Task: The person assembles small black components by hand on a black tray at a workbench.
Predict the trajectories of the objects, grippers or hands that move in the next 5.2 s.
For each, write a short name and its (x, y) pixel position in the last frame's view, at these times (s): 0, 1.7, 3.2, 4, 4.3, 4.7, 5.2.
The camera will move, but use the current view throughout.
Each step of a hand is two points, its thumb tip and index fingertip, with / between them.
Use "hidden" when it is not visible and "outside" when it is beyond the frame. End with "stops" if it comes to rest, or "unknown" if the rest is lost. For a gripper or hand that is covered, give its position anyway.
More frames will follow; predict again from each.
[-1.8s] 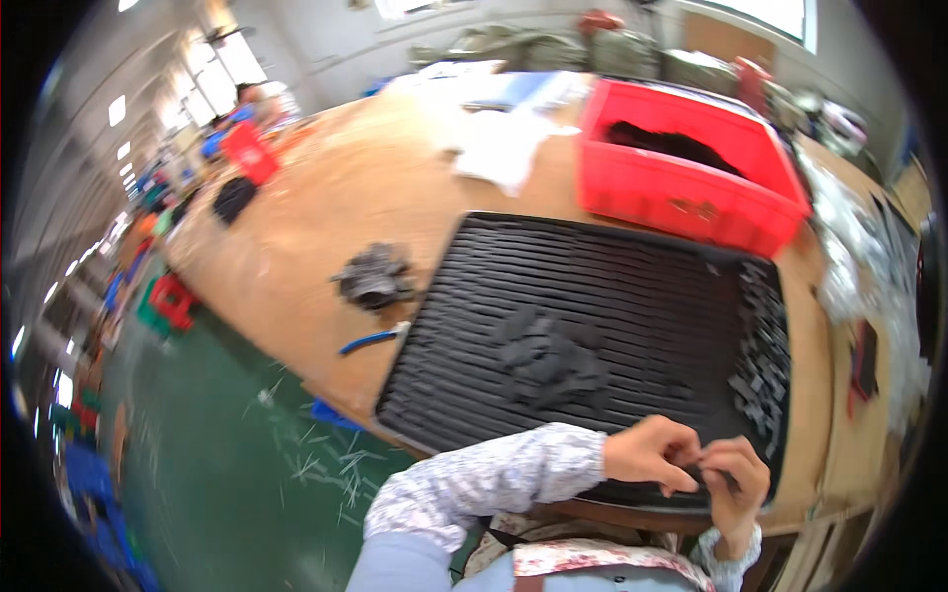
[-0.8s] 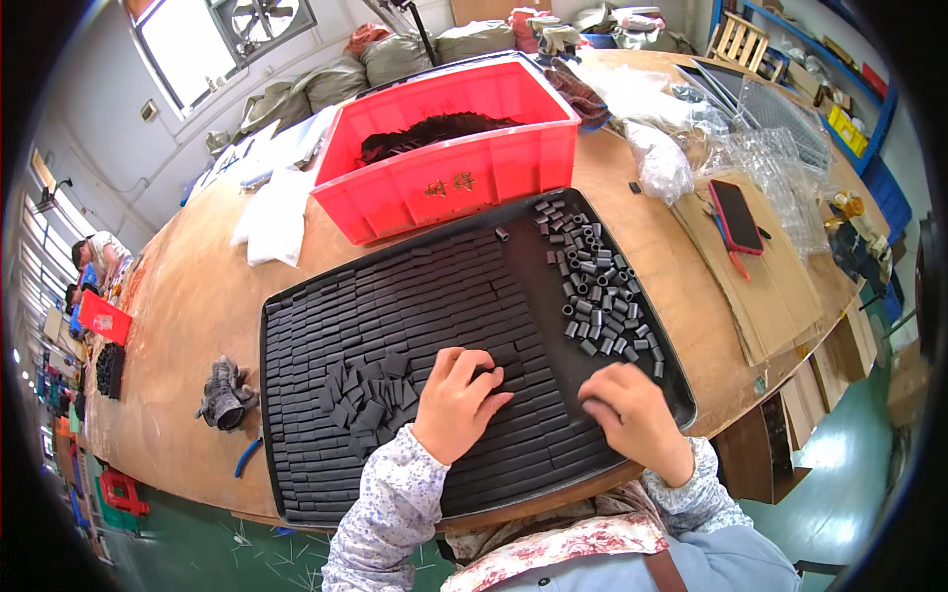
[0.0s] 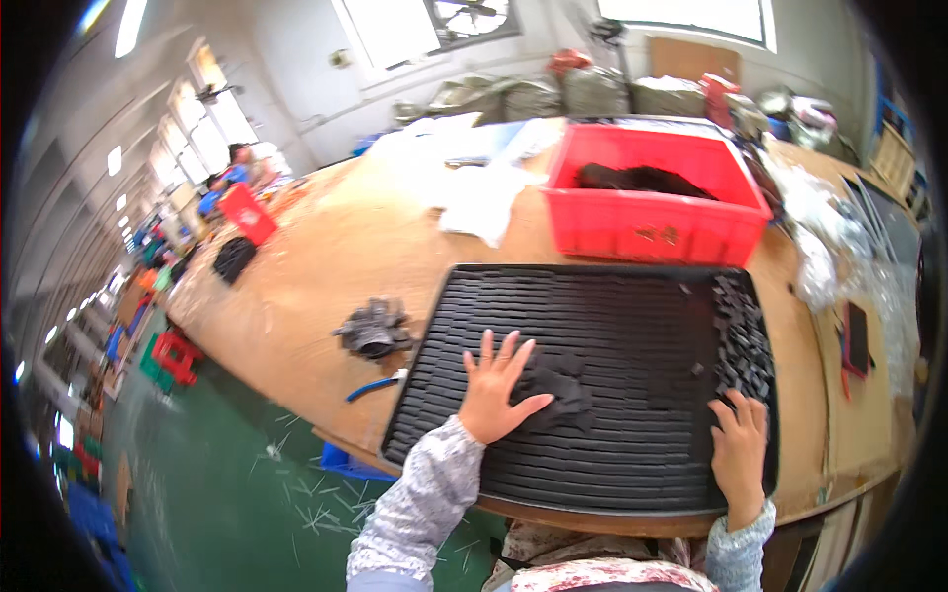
pile of flat black sleeves: (545, 391) (601, 399) (640, 408) stops
flat black sleeve: hidden hidden (665, 489) (700, 456) (700, 458) (700, 458) hidden
small dark gray tube: hidden (731, 437) (682, 483) hidden hidden hidden hidden
flat black sleeve: hidden hidden hidden hidden (595, 383) (630, 393) (650, 481)
small dark gray tube: hidden hidden hidden hidden hidden (750, 430) (679, 474)
left hand: (552, 400)/(537, 349) (595, 407)/(607, 372) (660, 501)/(658, 490) (621, 393)/(632, 370) (611, 392)/(610, 380) (627, 396)/(623, 390) (652, 487)/(652, 481)
right hand: (723, 435)/(723, 408) (722, 438)/(728, 429) (687, 484)/(691, 475) (710, 449)/(714, 445) (743, 448)/(744, 428) (750, 454)/(747, 434) (687, 468)/(690, 461)

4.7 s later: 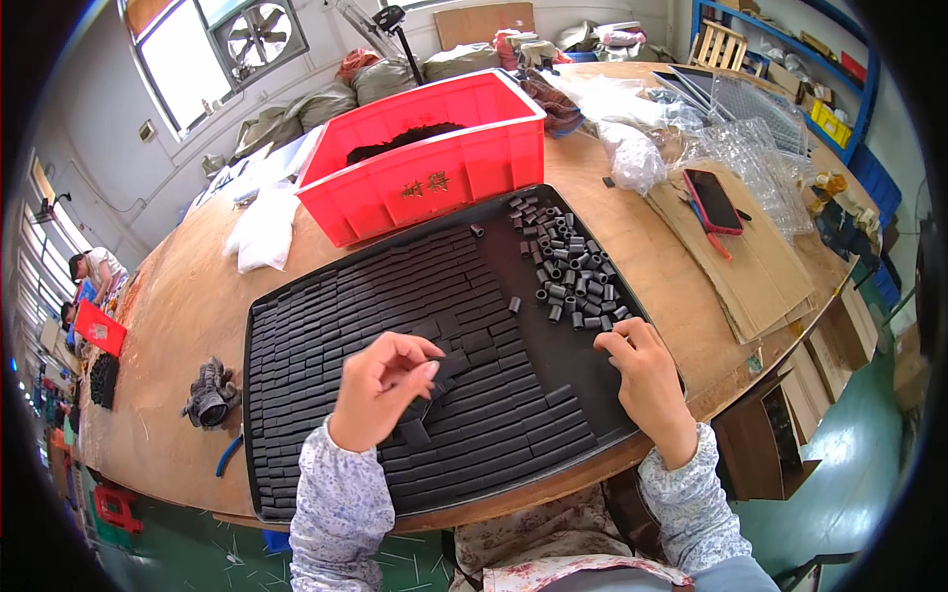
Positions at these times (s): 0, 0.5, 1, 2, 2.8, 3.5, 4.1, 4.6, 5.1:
flat black sleeve: (431, 363) (515, 442) (519, 439) (526, 438) (554, 383) hidden hidden hidden hidden
small dark gray tube: (607, 340) (532, 426) (527, 426) hidden hidden hidden hidden hidden hidden
flat black sleeve: hidden hidden hidden hidden (448, 374) (513, 426) (512, 440) (515, 440) (552, 372)
small dark gray tube: hidden hidden hidden hidden hidden (538, 405) (525, 428) hidden hidden
left hand: (427, 368)/(417, 364) (514, 450)/(514, 442) (517, 449)/(518, 435) (518, 445)/(527, 434) (452, 387)/(448, 365) (512, 439)/(501, 433) (514, 451)/(513, 435) (517, 456)/(518, 441) (439, 365)/(436, 342)
right hand: (624, 363)/(605, 345) (537, 416)/(538, 407) (536, 425)/(536, 413) (536, 437)/(538, 426) (624, 364)/(614, 347) (547, 407)/(552, 394) (535, 427)/(534, 414) (531, 441)/(527, 432) (555, 362)/(554, 353)

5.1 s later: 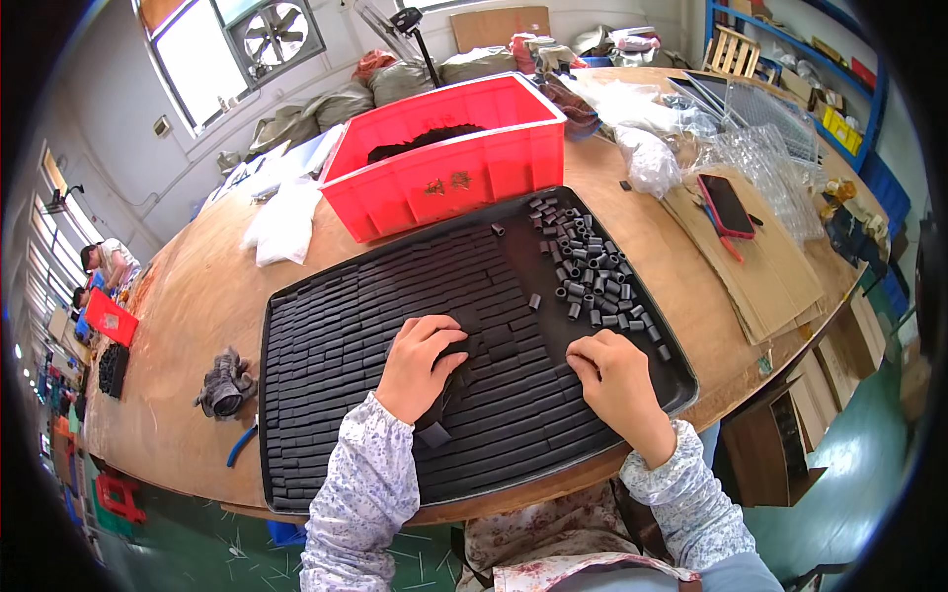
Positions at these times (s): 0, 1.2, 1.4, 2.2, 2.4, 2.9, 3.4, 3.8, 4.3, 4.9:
flat black sleeve: hidden (508, 398) (511, 397) (528, 417) (536, 416) (567, 354) hidden hidden hidden hidden
small dark gray tube: hidden (532, 314) (518, 380) hidden hidden hidden hidden hidden hidden hidden
flat black sleeve: hidden hidden hidden hidden hidden hidden hidden (439, 369) (429, 362) (526, 419)
small dark gray tube: hidden hidden hidden hidden hidden hidden hidden (577, 382) (554, 413) (535, 402)
left hand: (462, 358)/(461, 336) (505, 408)/(507, 395) (514, 401)/(519, 386) (527, 434)/(530, 420) (532, 425)/(538, 410) (476, 364)/(481, 338) (464, 362)/(456, 333) (458, 377)/(450, 360) (449, 367)/(428, 356) (528, 433)/(522, 418)
right hand: (576, 358)/(576, 349) (542, 323)/(527, 302) (524, 378)/(524, 367) (543, 413)/(545, 400) (550, 409)/(546, 401) (569, 353)/(570, 348) (596, 323)/(587, 319) (579, 386)/(584, 376) (555, 421)/(560, 413) (544, 393)/(541, 389)

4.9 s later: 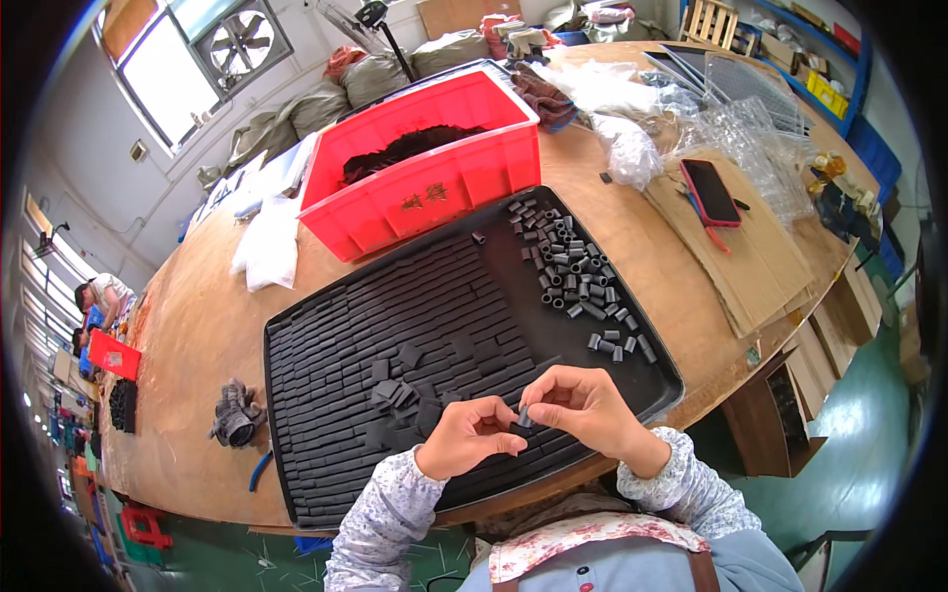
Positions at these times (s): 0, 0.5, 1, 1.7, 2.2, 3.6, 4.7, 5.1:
flat black sleeve: (518, 428) (524, 424) (541, 364) hidden hidden hidden hidden hidden
flat black sleeve: hidden hidden hidden hidden (458, 377) (515, 418) (547, 338) hidden
small dark gray tube: hidden hidden hidden hidden (550, 372) (525, 406) hidden hidden
left hand: (521, 441)/(515, 426) (522, 435)/(526, 422) (499, 388)/(505, 367) (469, 365)/(459, 340) (468, 390)/(463, 374) (518, 430)/(516, 415) (419, 373)/(405, 360) (421, 375)/(405, 363)
right hand: (532, 407)/(529, 402) (540, 421)/(537, 411) (552, 367)/(553, 363) (565, 317)/(557, 304) (549, 379)/(554, 369) (536, 395)/(540, 384) (547, 334)/(547, 328) (551, 317)/(546, 307)

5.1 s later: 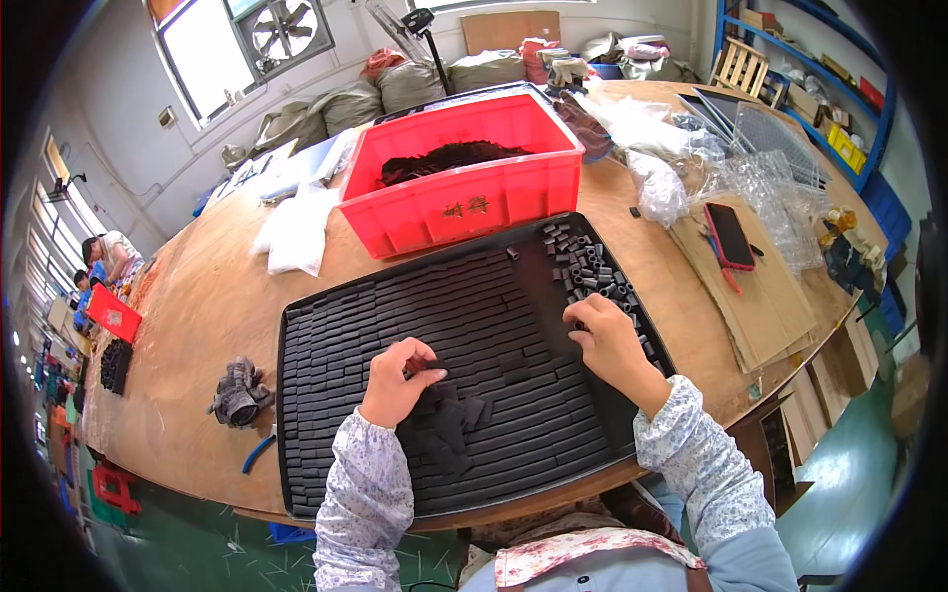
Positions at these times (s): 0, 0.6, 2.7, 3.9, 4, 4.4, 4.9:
flat black sleeve: (430, 366) (509, 420) (561, 350) hidden hidden hidden hidden
small dark gray tube: (573, 324) (523, 397) hidden hidden hidden hidden hidden
flat black sleeve: hidden hidden (393, 365) (475, 409) (477, 410) (484, 418) (498, 415)
small dark gray tube: hidden hidden hidden (521, 251) (528, 254) (487, 404) hidden
left hand: (441, 378)/(427, 364) (514, 423)/(506, 412) (408, 370)/(403, 351) (468, 407)/(462, 396) (473, 419)/(471, 409) (487, 433)/(484, 421) (490, 428)/(498, 413)
right hand: (574, 336)/(572, 325) (530, 397)/(531, 387) (570, 337)/(569, 334) (526, 257)/(518, 248) (528, 264)/(528, 253) (496, 407)/(493, 399) (513, 408)/(513, 400)

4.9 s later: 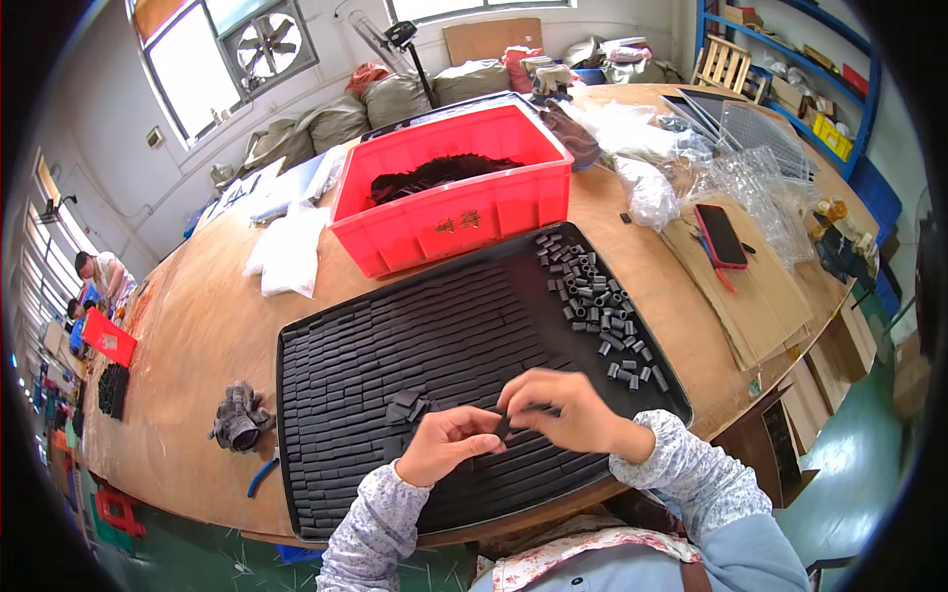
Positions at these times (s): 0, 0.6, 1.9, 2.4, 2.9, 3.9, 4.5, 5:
flat black sleeve: (502, 428) (566, 342) hidden hidden hidden hidden hidden hidden
flat black sleeve: hidden (453, 421) (447, 415) (500, 404) (499, 389) (517, 401) (549, 316) (531, 318)
small dark gray tube: hidden hidden (537, 329) (510, 408) (520, 360) hidden hidden hidden
left hand: (495, 441)/(502, 426) (477, 429)/(468, 412) (468, 416)/(463, 406) (498, 403)/(497, 390) (504, 401)/(488, 399) (515, 417)/(515, 406) (477, 433)/(465, 407) (480, 425)/(462, 419)
right hand: (517, 421)/(516, 413) (561, 338)/(566, 337) (538, 334)/(542, 323) (508, 421)/(503, 409) (523, 366)/(529, 349) (525, 400)/(522, 388) (561, 310)/(563, 304) (540, 327)/(535, 317)

